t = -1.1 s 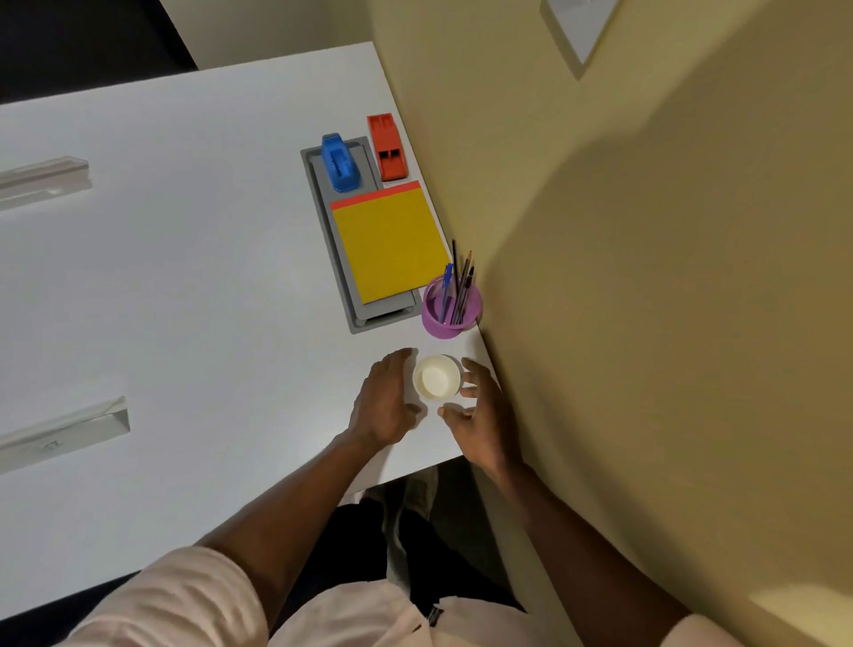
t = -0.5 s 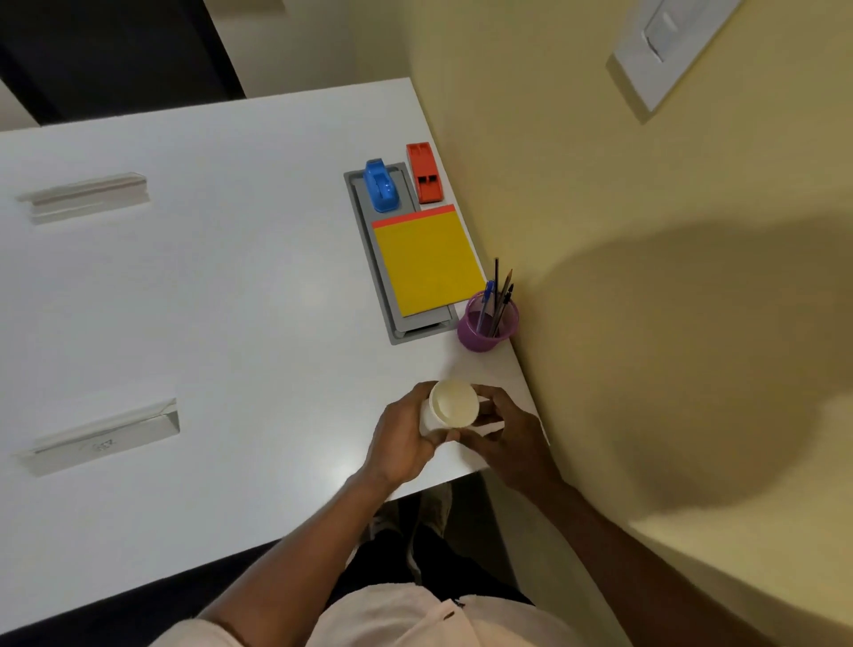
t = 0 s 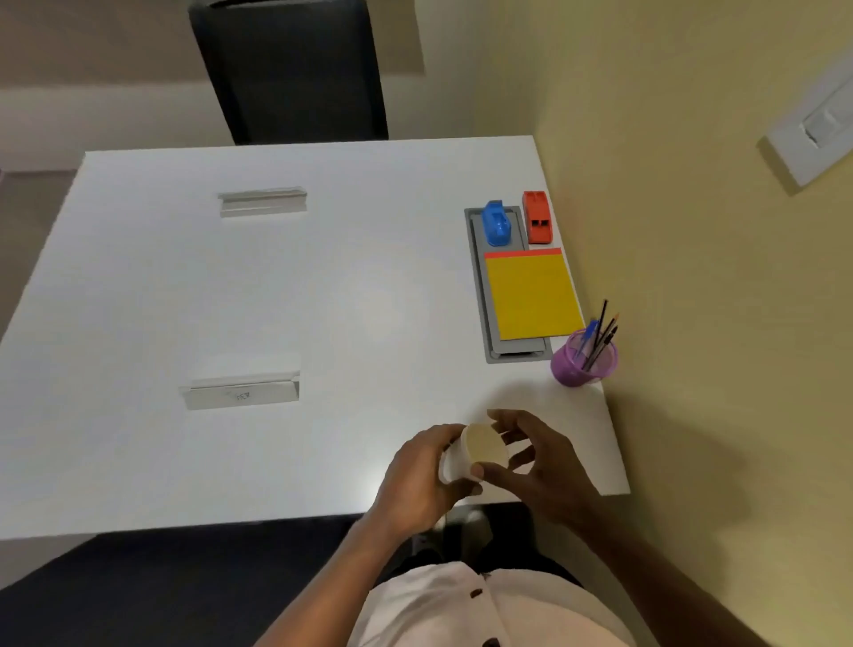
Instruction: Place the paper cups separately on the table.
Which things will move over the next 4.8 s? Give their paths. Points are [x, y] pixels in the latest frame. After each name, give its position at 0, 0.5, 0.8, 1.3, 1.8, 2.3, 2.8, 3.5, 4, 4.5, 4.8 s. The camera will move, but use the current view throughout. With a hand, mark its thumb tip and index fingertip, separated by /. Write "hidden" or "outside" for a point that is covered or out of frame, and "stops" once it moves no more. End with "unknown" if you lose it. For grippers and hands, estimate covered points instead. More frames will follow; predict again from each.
white paper cup: [481, 450] [390, 525] [374, 627] outside outside outside outside outside outside outside outside
white paper cup: [456, 462] [373, 556] outside outside outside outside outside outside outside outside outside
left hand: [482, 484]/[471, 434] [413, 570]/[365, 515] outside/[342, 611] outside outside outside outside outside outside outside outside
right hand: [472, 469]/[489, 414] [387, 580]/[355, 501] outside/[339, 599] outside outside outside outside outside outside outside outside

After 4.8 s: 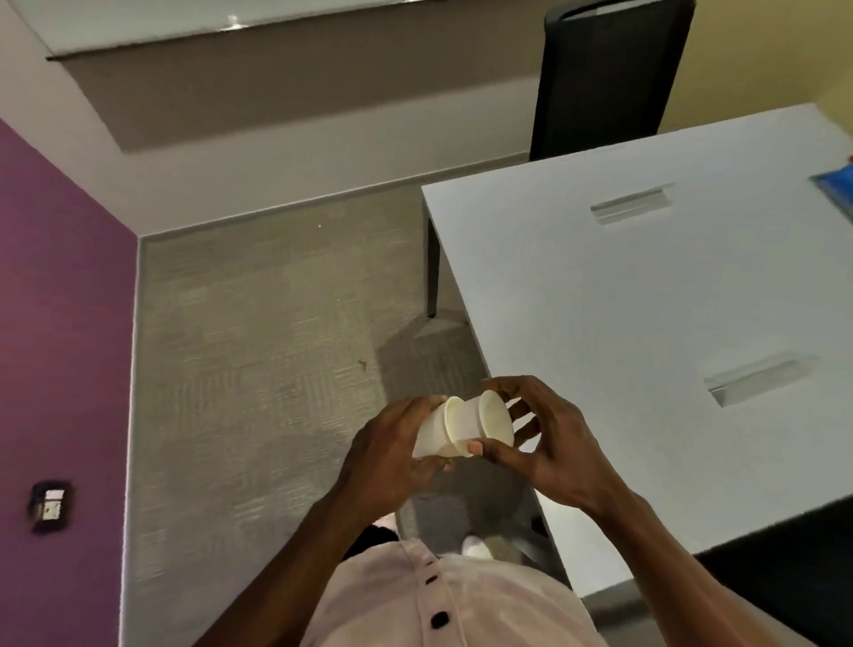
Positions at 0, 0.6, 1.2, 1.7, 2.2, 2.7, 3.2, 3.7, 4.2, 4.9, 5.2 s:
white paper cup: [482, 422] [552, 341] [700, 395] [704, 413] [698, 409] [704, 423] stops
white paper cup: [437, 430] [481, 337] [575, 318] [600, 328] [602, 335] [608, 326] [606, 283] [564, 227] [561, 173] [599, 188] [596, 194]
left hand: [453, 462]/[441, 395] [476, 364]/[494, 316] [567, 340]/[588, 303] [587, 340]/[618, 318] [587, 345]/[619, 326] [598, 339]/[628, 314] [604, 299]/[622, 271] [550, 237]/[570, 221] [492, 215]/[526, 187] [484, 230]/[526, 192] [484, 228]/[527, 190]
right hand: [478, 443]/[494, 389] [545, 332]/[594, 314] [685, 367]/[744, 377] [690, 383]/[745, 393] [683, 384]/[735, 394] [689, 380]/[773, 413] [634, 265]/[673, 274] [552, 211]/[588, 210] [542, 165]/[583, 171] [574, 188]/[617, 184] [572, 192]/[614, 188]

